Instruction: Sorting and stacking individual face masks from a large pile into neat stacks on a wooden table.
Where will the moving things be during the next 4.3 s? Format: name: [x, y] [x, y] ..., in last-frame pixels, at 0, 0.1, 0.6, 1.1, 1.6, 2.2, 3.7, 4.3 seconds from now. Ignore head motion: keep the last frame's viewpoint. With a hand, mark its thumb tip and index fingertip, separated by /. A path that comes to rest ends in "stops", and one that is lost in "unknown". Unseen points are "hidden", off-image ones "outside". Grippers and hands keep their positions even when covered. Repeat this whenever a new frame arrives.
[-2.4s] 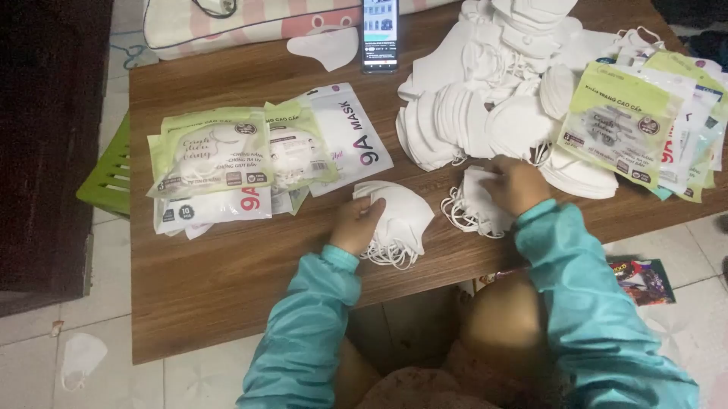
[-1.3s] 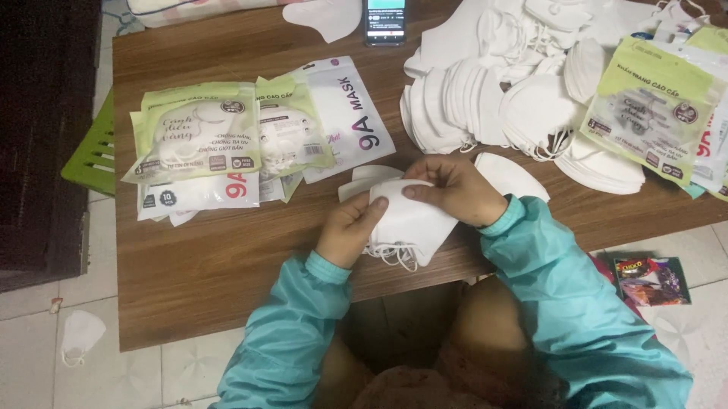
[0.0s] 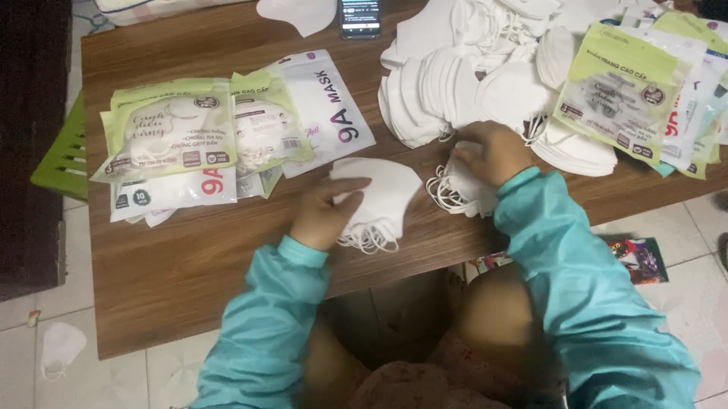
white face mask: [469, 176] [470, 174] [471, 176] [428, 214] [399, 207] hidden hidden hidden
left hand: [360, 198]/[366, 186] [362, 191]/[365, 180] [362, 187]/[365, 179] [380, 194]/[378, 189] [375, 194]/[375, 200] [358, 180]/[361, 186] [354, 178]/[360, 183] [358, 183]/[360, 185]
right hand: [458, 154]/[460, 133] [461, 163]/[470, 131] [469, 164]/[471, 138] [420, 194]/[414, 180] [425, 167]/[422, 158] [478, 173]/[484, 140] [460, 173]/[458, 151] [468, 154]/[467, 139]

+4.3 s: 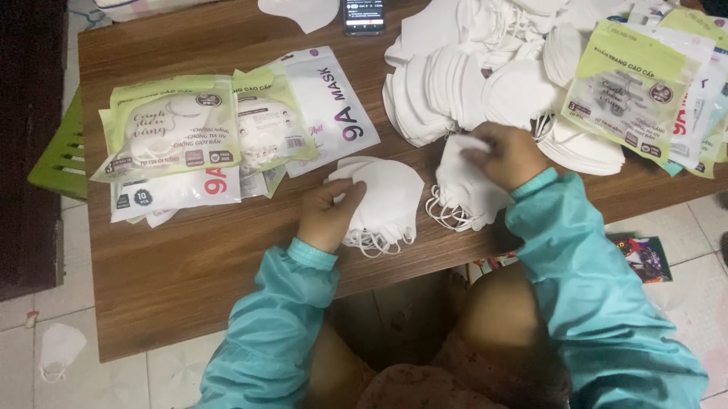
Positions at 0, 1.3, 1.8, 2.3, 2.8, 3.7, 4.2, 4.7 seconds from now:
stack of white face masks: [382, 206] [393, 225] [398, 215] [397, 214] [391, 208] [386, 212] [395, 219] [398, 221]
white face mask: [469, 174] [412, 223] hidden hidden hidden hidden hidden hidden
white face mask: hidden hidden [466, 186] [464, 186] [466, 163] [419, 213] [410, 219] [406, 221]
left hand: [360, 185]/[362, 187] [378, 201]/[381, 201] [370, 193]/[371, 195] [371, 191]/[368, 194] [364, 188]/[364, 190] [368, 190]/[367, 192] [379, 196]/[380, 199] [378, 197]/[379, 201]
right hand: [472, 156]/[470, 140] [404, 208]/[405, 197] [461, 184]/[464, 154] [467, 180]/[466, 156] [473, 139]/[476, 131] [417, 184]/[415, 171] [403, 196]/[399, 186] [399, 195]/[398, 188]

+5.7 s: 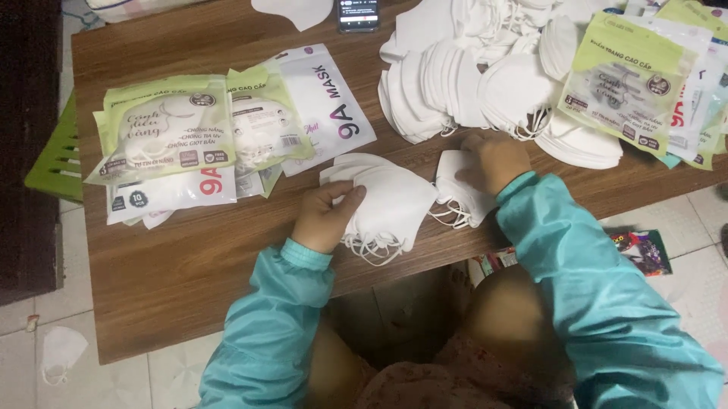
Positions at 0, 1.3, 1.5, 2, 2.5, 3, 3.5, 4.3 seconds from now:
white face mask: [462, 182] [415, 220] [411, 221] [399, 215] hidden hidden hidden hidden
white face mask: hidden hidden hidden hidden [469, 185] [466, 187] [473, 168] [405, 217]
left hand: [359, 190]/[361, 192] [372, 195]/[373, 196] [373, 196]/[373, 196] [369, 195]/[369, 195] [363, 190]/[363, 191] [362, 190]/[360, 191] [362, 189]/[358, 190] [371, 196]/[369, 197]
right hand: [461, 175]/[465, 150] [400, 194]/[399, 186] [395, 196]/[395, 188] [398, 188]/[397, 178] [468, 175]/[477, 154] [467, 165]/[469, 157] [483, 131]/[487, 116] [394, 194]/[393, 183]

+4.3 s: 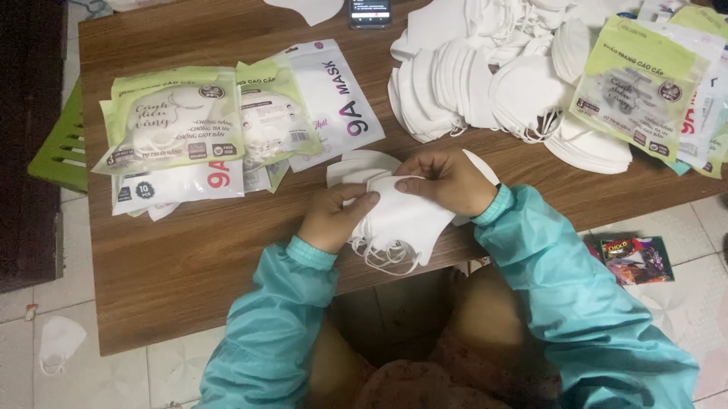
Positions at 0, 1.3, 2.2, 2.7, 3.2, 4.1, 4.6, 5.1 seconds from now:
stack of white face masks: [391, 216] [379, 205] [393, 212] [406, 214] [402, 214] [309, 157] [344, 166] [367, 183]
stack of white face masks: [356, 164] [356, 164] [356, 164] [356, 164] [356, 164] [368, 191] [450, 182] [506, 173]
white face mask: [480, 167] [467, 171] [422, 210] [414, 213] hidden hidden hidden hidden
left hand: [377, 194]/[374, 195] [358, 183]/[352, 183] [372, 187]/[375, 181] [374, 186]/[381, 181] [384, 192]/[383, 184] [286, 166]/[284, 143] [324, 169]/[321, 149] [350, 176]/[351, 161]
right hand: [400, 193]/[398, 181] [482, 165]/[487, 152] [422, 193]/[421, 173] [414, 195]/[413, 179] [396, 199]/[403, 149] [356, 250]/[349, 219] [434, 226]/[439, 202] [498, 164]/[499, 132]

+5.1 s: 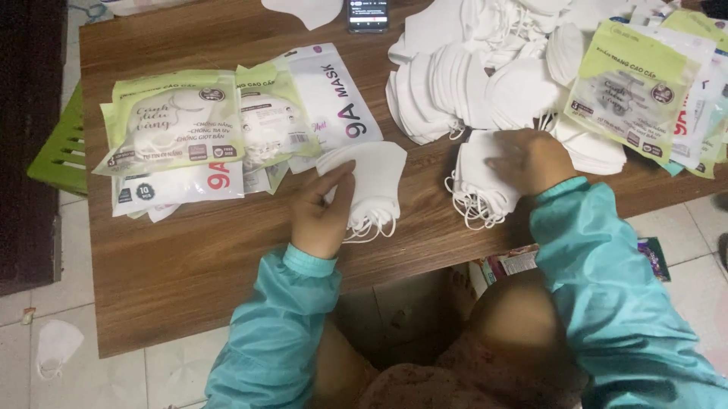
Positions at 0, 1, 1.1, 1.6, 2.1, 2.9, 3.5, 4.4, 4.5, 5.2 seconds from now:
stack of white face masks: [367, 184] [379, 200] [381, 206] [396, 214] [390, 208] [377, 203] [390, 214] [386, 207] [372, 200] [378, 199]
white face mask: [487, 168] [438, 201] [422, 210] [404, 212] hidden hidden hidden hidden hidden hidden
white face mask: hidden hidden hidden hidden [479, 175] [469, 175] [416, 218] [396, 211] hidden hidden
left hand: [351, 177]/[352, 163] [382, 191]/[378, 183] [392, 199]/[384, 188] [376, 193]/[380, 196] [368, 187]/[373, 191] [361, 183]/[362, 186] [375, 191]/[381, 200] [369, 187]/[367, 183] stops
right hand: [496, 166]/[497, 135] [445, 179]/[443, 167] [428, 188]/[424, 178] [409, 186]/[406, 174] [486, 178]/[494, 151] [478, 160]/[481, 148] [409, 197]/[408, 189] [410, 216]/[406, 196] [427, 204]/[425, 182] [488, 178]/[502, 152]

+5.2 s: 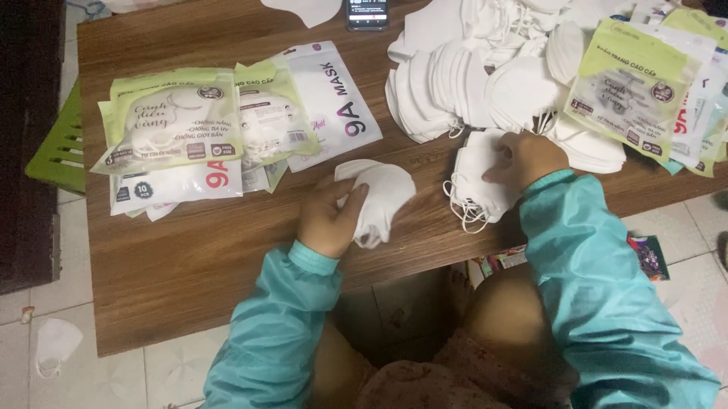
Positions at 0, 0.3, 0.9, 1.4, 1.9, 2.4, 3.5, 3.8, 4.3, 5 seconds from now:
stack of white face masks: [378, 198] [381, 199] [379, 201] [372, 197] [386, 211] [391, 207] [382, 201] [386, 203] [374, 207] [380, 214]
stack of white face masks: [482, 180] [482, 180] [482, 180] [482, 180] [482, 180] [482, 180] [479, 180] [493, 169] [508, 172] [508, 172]
white face mask: [482, 170] [482, 171] [484, 170] [451, 164] [403, 206] [396, 206] hidden hidden hidden hidden
left hand: [363, 184]/[363, 181] [362, 182]/[364, 180] [361, 185]/[365, 184] [354, 181]/[354, 181] [363, 187]/[368, 189] [363, 188]/[363, 187] [365, 187]/[361, 179] [360, 185]/[359, 183] [352, 189]/[348, 181] [335, 163]/[364, 179]
right hand: [487, 177]/[501, 151] [488, 175]/[496, 157] [507, 148]/[506, 139] [475, 138]/[474, 127] [408, 181]/[405, 172] [408, 177]/[403, 168] [491, 160]/[491, 149] [519, 135]/[518, 114] [405, 221]/[388, 163] [398, 200]/[396, 192]

